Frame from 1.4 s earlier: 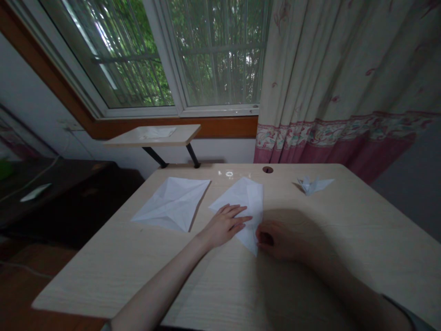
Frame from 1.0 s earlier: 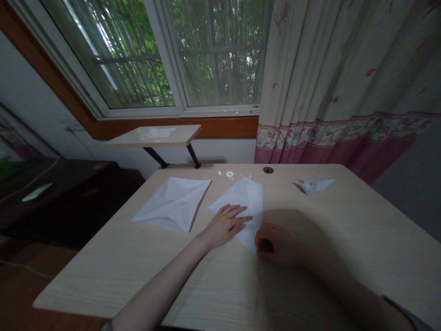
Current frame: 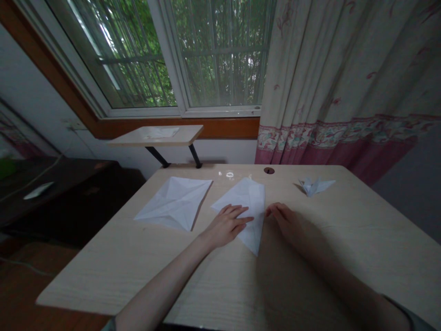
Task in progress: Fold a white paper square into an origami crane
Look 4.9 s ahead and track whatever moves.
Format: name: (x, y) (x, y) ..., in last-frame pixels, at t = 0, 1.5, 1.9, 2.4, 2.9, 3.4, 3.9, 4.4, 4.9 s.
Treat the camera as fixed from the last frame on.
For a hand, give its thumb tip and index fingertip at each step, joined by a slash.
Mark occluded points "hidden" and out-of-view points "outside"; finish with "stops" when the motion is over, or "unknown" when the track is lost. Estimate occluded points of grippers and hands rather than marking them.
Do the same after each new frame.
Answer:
left hand: (245, 226)/(255, 220) (245, 229)/(250, 230) (255, 259)/(258, 228) (251, 227)/(253, 225) (232, 205)/(232, 206) (243, 220)/(252, 215) (244, 224)/(256, 216) (243, 223)/(258, 214) (239, 219)/(251, 212)
right hand: (274, 208)/(270, 215) (272, 215)/(263, 207) (271, 212)/(264, 210) (270, 211)/(264, 211) (269, 211)/(267, 218) (268, 213)/(266, 215) (268, 214)/(262, 212) (268, 219)/(258, 212) (268, 225)/(262, 226)

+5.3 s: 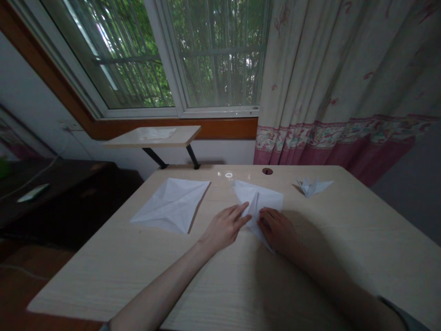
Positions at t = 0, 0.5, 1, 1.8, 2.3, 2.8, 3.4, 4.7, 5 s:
left hand: (238, 225)/(251, 218) (236, 225)/(249, 218) (235, 226)/(248, 219) (236, 216)/(238, 215) (235, 217)/(236, 215) (237, 221)/(237, 220) (241, 233)/(232, 231) (248, 230)/(239, 235) (246, 226)/(243, 227)
right hand: (264, 222)/(258, 218) (266, 222)/(256, 219) (264, 223)/(253, 219) (260, 228)/(250, 221) stops

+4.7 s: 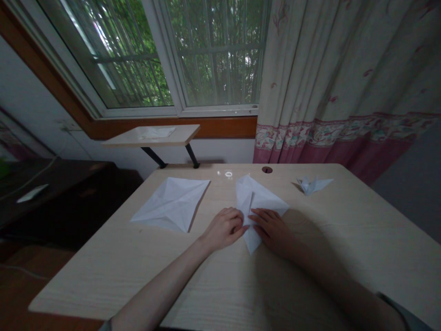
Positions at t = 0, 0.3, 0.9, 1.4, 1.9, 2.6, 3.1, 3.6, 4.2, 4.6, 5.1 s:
white paper square being folded: (256, 207) (255, 207) (254, 207) (253, 207) (256, 206) (249, 201) (245, 201) (245, 197) (248, 200) stops
left hand: (248, 229)/(239, 234) (246, 224)/(243, 226) (247, 229)/(246, 231) (257, 258)/(256, 248) (251, 250)/(258, 246) (244, 227)/(245, 211) (240, 223)/(248, 215) (239, 214)/(240, 212) (241, 213)/(239, 215) (241, 215)/(242, 212) (243, 218)/(246, 213)
right hand: (258, 226)/(249, 219) (258, 225)/(249, 218) (264, 222)/(254, 214) (268, 225)/(254, 215) (269, 221)/(256, 216) (264, 221)/(256, 212) (260, 230)/(252, 218) (269, 216)/(262, 213) (270, 211)/(269, 203) (268, 217)/(261, 211) (266, 217)/(263, 208)

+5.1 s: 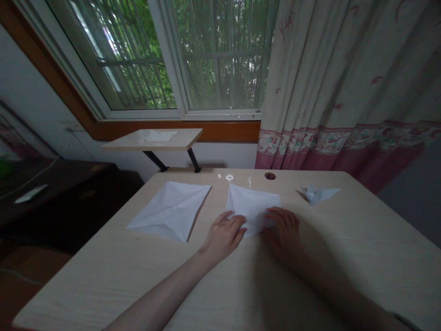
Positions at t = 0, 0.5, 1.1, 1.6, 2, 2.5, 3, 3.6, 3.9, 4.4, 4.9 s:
white paper square being folded: (250, 210) (250, 211) (249, 212) (248, 213) (246, 216) (244, 219) stops
left hand: (245, 228)/(248, 223) (245, 232)/(251, 224) (242, 231)/(251, 223) (242, 231)/(250, 226) (244, 234)/(251, 232) (251, 240)/(256, 231) (249, 239)/(253, 232) (247, 237)/(252, 232) stops
right hand: (269, 227)/(266, 217) (270, 226)/(266, 220) (269, 229)/(261, 225) (266, 232)/(257, 225) (269, 227)/(258, 221) (272, 225)/(262, 215) (269, 228)/(258, 217) (271, 225)/(262, 217) (272, 225)/(268, 227) (271, 226)/(268, 230) (266, 236)/(267, 242)

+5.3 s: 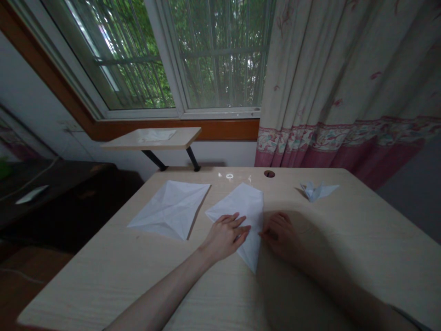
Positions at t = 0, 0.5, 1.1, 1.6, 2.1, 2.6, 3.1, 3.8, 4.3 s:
left hand: (246, 233)/(251, 230) (246, 233)/(252, 230) (245, 234)/(252, 230) (244, 234)/(252, 229) (244, 234)/(251, 230) (245, 236)/(252, 230) (247, 237)/(252, 234) (255, 257)/(256, 239) (247, 236)/(246, 235)
right hand: (265, 230)/(267, 237) (263, 238)/(265, 246) (262, 257)/(265, 266) (258, 261)/(262, 269) (257, 266)/(264, 273) (268, 231)/(269, 241) (268, 232)/(253, 225) (269, 220)/(267, 227) (268, 221)/(266, 227)

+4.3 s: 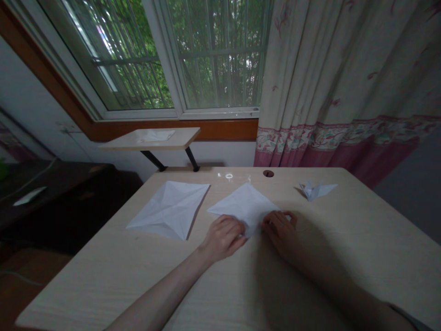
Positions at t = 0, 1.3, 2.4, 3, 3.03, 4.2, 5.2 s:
white paper square being folded: (247, 210) (245, 208) (244, 207) (243, 208) (243, 208) (249, 209) (259, 215)
left hand: (246, 236)/(245, 235) (244, 223)/(235, 223) (251, 240)/(259, 229) (245, 231)/(253, 224) (245, 230)/(253, 224) (239, 226)/(247, 220) (237, 224)/(243, 221)
right hand: (267, 220)/(266, 226) (268, 218)/(265, 222) (269, 222)/(261, 215) (268, 227)/(257, 218) (267, 227)/(257, 218) (266, 231)/(257, 222) (267, 232)/(252, 225)

